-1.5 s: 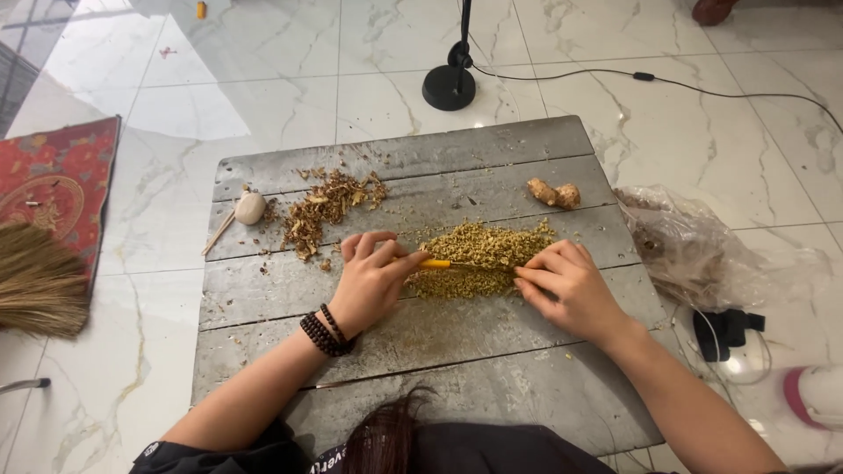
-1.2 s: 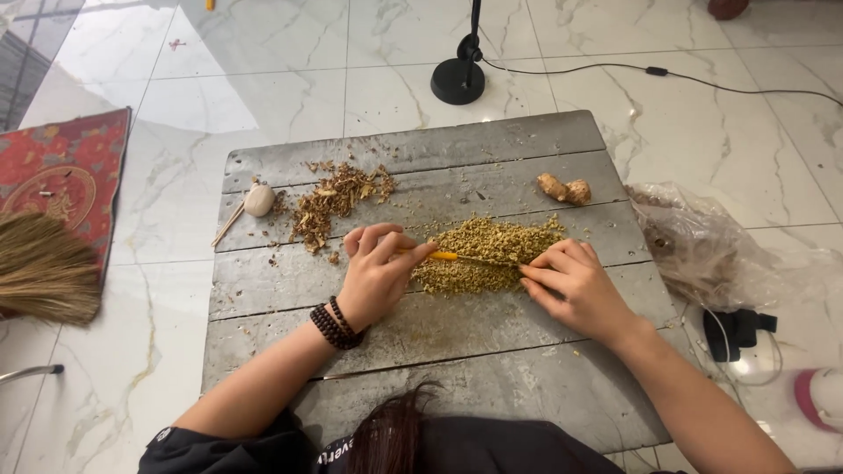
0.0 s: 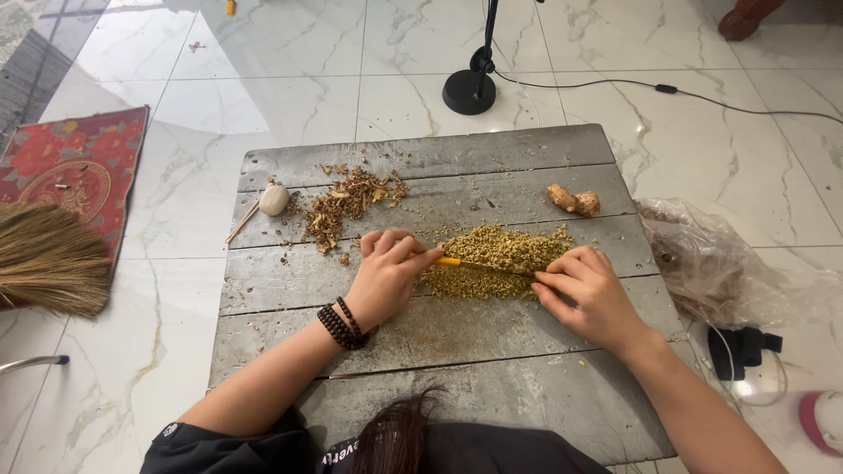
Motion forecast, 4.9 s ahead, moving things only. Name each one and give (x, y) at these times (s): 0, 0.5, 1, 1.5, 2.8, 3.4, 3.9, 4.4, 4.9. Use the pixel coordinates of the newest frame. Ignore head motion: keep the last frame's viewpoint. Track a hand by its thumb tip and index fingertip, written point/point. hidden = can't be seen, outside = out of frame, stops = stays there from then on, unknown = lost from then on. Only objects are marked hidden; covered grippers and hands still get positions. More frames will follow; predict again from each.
left hand: (427, 258)/(439, 254) (424, 257)/(440, 251) (424, 259)/(441, 256) (425, 260)/(438, 254) (434, 271)/(443, 265) stops
right hand: (534, 287)/(536, 280) (536, 284)/(540, 281) (539, 284)/(545, 282) (546, 277)/(555, 272) (536, 282)/(540, 283) stops

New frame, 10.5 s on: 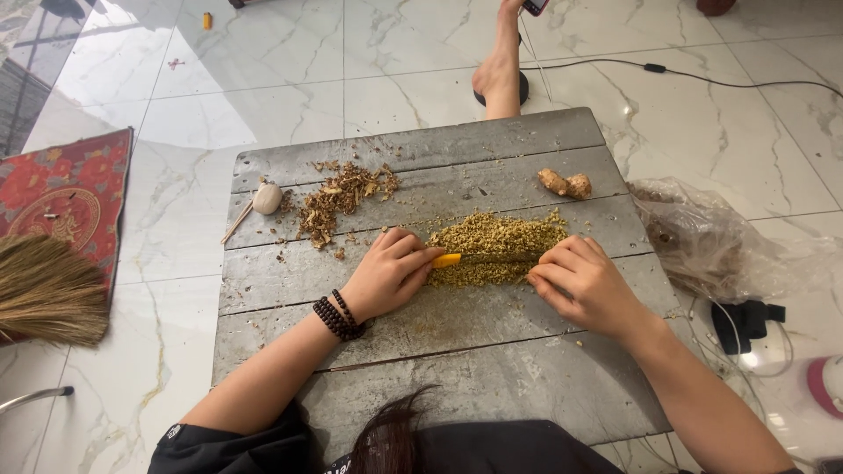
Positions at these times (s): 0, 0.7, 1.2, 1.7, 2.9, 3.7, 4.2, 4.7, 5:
right hand: (531, 274)/(534, 275) (532, 271)/(534, 267) (537, 261)/(540, 259) (525, 272)/(532, 271) (524, 265)/(529, 265) stops

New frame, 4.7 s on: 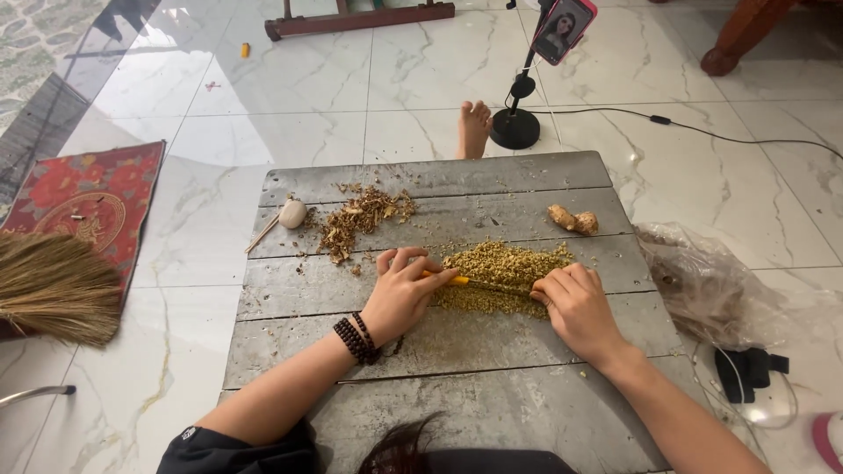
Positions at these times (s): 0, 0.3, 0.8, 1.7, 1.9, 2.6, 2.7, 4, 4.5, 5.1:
knife with yellow handle: (472, 282) (471, 284) (472, 284) (472, 283) (472, 282) (473, 282) (473, 280) (457, 269) (456, 281) (459, 292)
left hand: (438, 283)/(456, 274) (436, 280)/(451, 277) (436, 281)/(456, 278) (438, 281)/(455, 275) (438, 282)/(456, 273) (436, 282)/(453, 277) (435, 280)/(456, 276) (429, 271)/(439, 260) (428, 277)/(438, 270) (430, 287)/(439, 282)
right hand: (529, 291)/(534, 291) (531, 292)/(536, 291) (528, 292)/(534, 291) (530, 290)/(536, 289) (530, 289)/(536, 288) (530, 288)/(537, 288) (531, 290)/(537, 289) (613, 247)/(625, 225) (608, 244)/(621, 224) (529, 309)/(533, 308)

